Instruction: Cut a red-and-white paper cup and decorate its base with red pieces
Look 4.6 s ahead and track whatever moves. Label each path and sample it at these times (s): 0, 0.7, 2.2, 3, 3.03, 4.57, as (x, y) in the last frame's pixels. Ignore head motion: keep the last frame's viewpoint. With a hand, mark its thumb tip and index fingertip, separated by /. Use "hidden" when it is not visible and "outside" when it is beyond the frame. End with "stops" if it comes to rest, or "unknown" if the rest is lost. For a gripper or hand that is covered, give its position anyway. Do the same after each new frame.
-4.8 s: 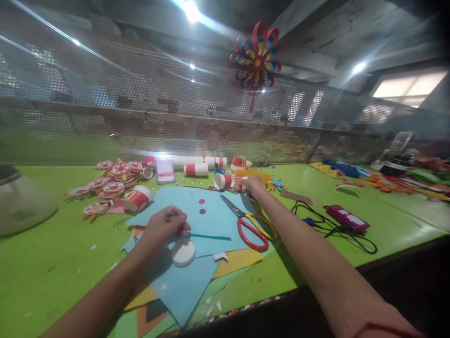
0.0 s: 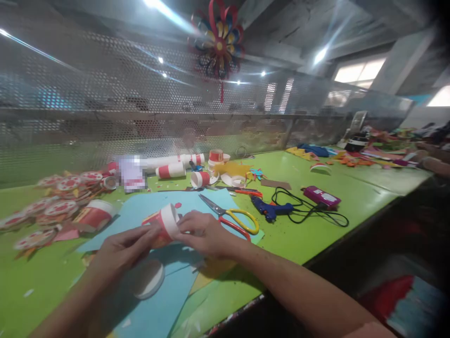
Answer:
red-and-white paper cup: (162, 226) (156, 229) (161, 233) (165, 235) (165, 235) (141, 215)
left hand: (161, 234)/(162, 233) (157, 234)/(166, 239) (163, 235)/(165, 248) (155, 229)/(154, 249) (154, 229)/(154, 247) (144, 219)/(145, 232)
right hand: (175, 239)/(175, 245) (175, 241)/(164, 242) (176, 232)/(175, 242) (179, 231)/(184, 247) (180, 229)/(185, 245) unknown

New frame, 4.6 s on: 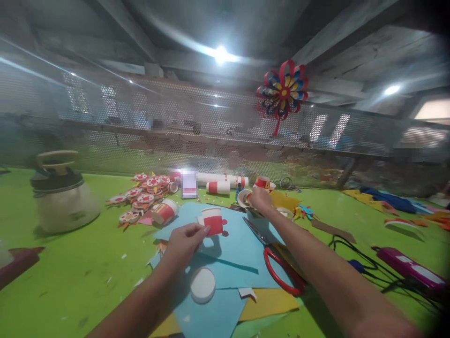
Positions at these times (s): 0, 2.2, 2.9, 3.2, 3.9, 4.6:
red-and-white paper cup: (212, 222) (189, 208) (188, 198) stops
red-and-white paper cup: hidden (247, 215) (233, 244) (234, 251) (197, 211) (202, 215)
left hand: (212, 226)/(208, 237) (194, 218)/(188, 215) (226, 241)/(221, 246) (231, 254)/(230, 264) (190, 212)/(181, 223) (194, 216)/(187, 223)

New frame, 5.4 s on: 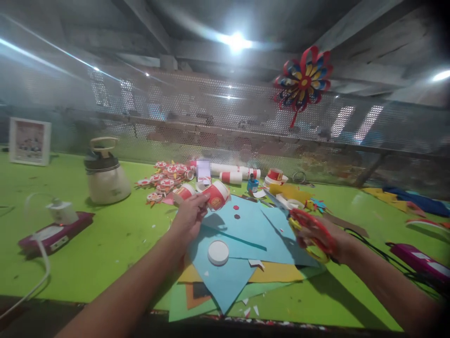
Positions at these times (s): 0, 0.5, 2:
red-and-white paper cup: (217, 195) (208, 185) (222, 195)
scissors with red and yellow handles: (304, 228) (252, 249) (247, 231)
left hand: (213, 195)/(205, 200) (205, 186)/(195, 194) (217, 192)/(211, 196)
right hand: (292, 226)/(288, 226) (255, 246)/(254, 273) (258, 248)/(248, 249)

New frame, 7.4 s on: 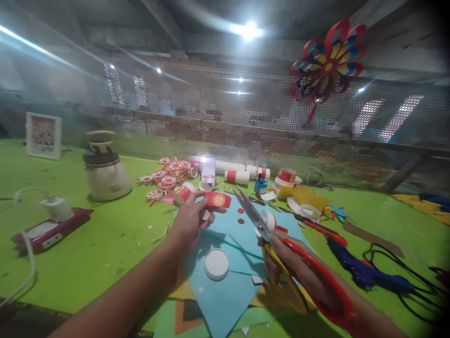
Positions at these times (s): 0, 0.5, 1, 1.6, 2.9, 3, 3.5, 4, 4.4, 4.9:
scissors with red and yellow handles: (272, 252) (253, 249) (247, 247) (252, 248) (306, 267) stops
red paper cutout piece: (218, 200) (201, 187) (215, 196) (222, 200) (231, 221) (231, 221) (239, 236) (238, 235) (239, 234) (247, 233)
left hand: (213, 196)/(208, 193) (201, 188)/(195, 189) (217, 199)/(208, 205) (225, 203)/(213, 210) (233, 222)/(228, 224) (233, 222)/(227, 226) (242, 233)/(236, 235) (237, 228)/(240, 235) (244, 231)/(239, 236) (249, 235)/(245, 243)

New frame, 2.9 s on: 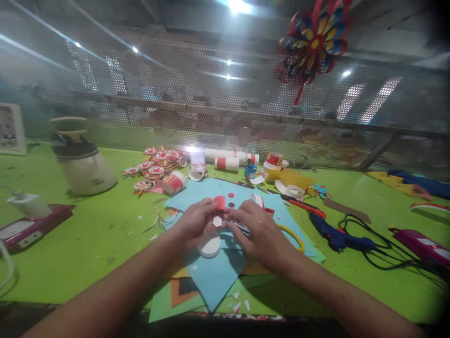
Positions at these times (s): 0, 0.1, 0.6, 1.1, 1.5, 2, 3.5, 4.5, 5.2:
red paper cutout piece: (220, 204) (220, 204) (228, 217) (227, 216) (227, 215) (235, 214) (235, 218) (236, 218) (235, 213)
left hand: (222, 205)/(216, 207) (222, 205)/(216, 209) (231, 214)/(225, 216) (226, 209)/(228, 216) (232, 212)/(227, 217) (237, 214)/(233, 223) (239, 216)/(233, 224) (244, 220)/(238, 222) (242, 216)/(232, 220)
right hand: (230, 223)/(228, 221) (223, 224)/(223, 222) (237, 212)/(228, 210) (237, 220)/(228, 211) (239, 221)/(228, 212) (239, 212)/(243, 227) (241, 211)/(243, 223) (238, 213)/(240, 221) (234, 217)/(238, 218)

